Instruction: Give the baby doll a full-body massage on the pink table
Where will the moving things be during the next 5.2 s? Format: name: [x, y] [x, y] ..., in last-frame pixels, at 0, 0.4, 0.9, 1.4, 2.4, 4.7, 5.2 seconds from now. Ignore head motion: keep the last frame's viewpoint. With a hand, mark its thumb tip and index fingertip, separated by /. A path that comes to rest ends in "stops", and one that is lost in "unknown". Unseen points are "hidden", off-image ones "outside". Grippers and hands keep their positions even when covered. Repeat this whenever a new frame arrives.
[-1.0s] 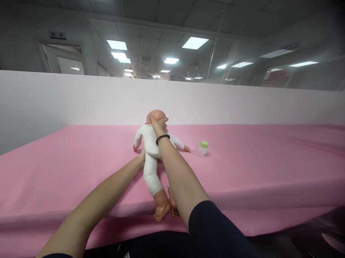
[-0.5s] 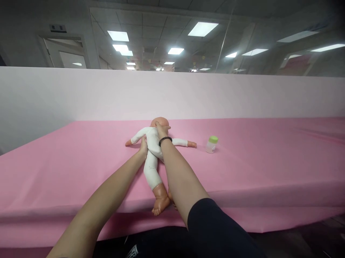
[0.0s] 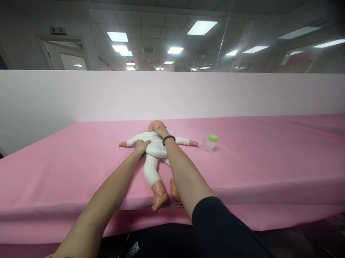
left hand: [149, 141]/[146, 142] [149, 137]/[145, 135] [156, 135]/[156, 135] [157, 136]/[158, 137] [159, 141]/[159, 141] [160, 149]/[157, 148] unknown
right hand: [152, 127]/[164, 126] [164, 133]/[161, 132] [160, 136]/[157, 135] [160, 136]/[158, 138] [162, 140]/[162, 141] [167, 149]/[163, 149] [167, 148]/[164, 148]

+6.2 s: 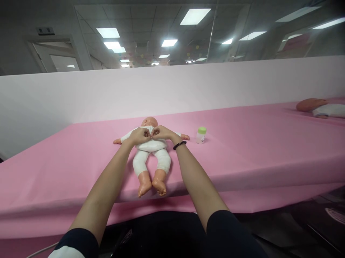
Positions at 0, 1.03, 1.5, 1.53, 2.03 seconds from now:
left hand: [151, 137]/[148, 139] [149, 132]/[150, 131] [147, 129]/[148, 130] [147, 129]/[148, 130] [148, 126]/[150, 127]
right hand: [155, 139]/[152, 138] [152, 131]/[152, 133] [152, 129]/[151, 130] stops

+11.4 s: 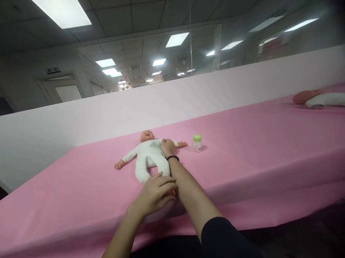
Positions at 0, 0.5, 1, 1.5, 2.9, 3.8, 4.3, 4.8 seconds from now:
left hand: [176, 196]/[182, 185] [169, 181]/[173, 170] [128, 126]/[126, 127] [144, 130]/[145, 131] [146, 132]/[146, 131] stops
right hand: [159, 139]/[163, 141] [160, 136]/[161, 141] [161, 124]/[160, 126] unknown

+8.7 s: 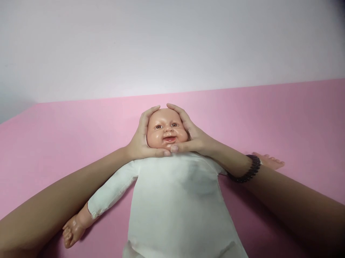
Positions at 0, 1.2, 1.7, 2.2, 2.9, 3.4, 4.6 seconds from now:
left hand: [168, 160]/[160, 107] [166, 158]/[161, 108] [160, 149]/[160, 108] [167, 157]/[161, 108] [167, 157]/[160, 108] [161, 154]/[160, 108] [169, 156]/[162, 106]
right hand: [170, 149]/[168, 102] [173, 154]/[166, 102] [167, 155]/[167, 102] [174, 145]/[166, 103] [172, 153]/[165, 102] [178, 148]/[167, 104] [172, 153]/[167, 101]

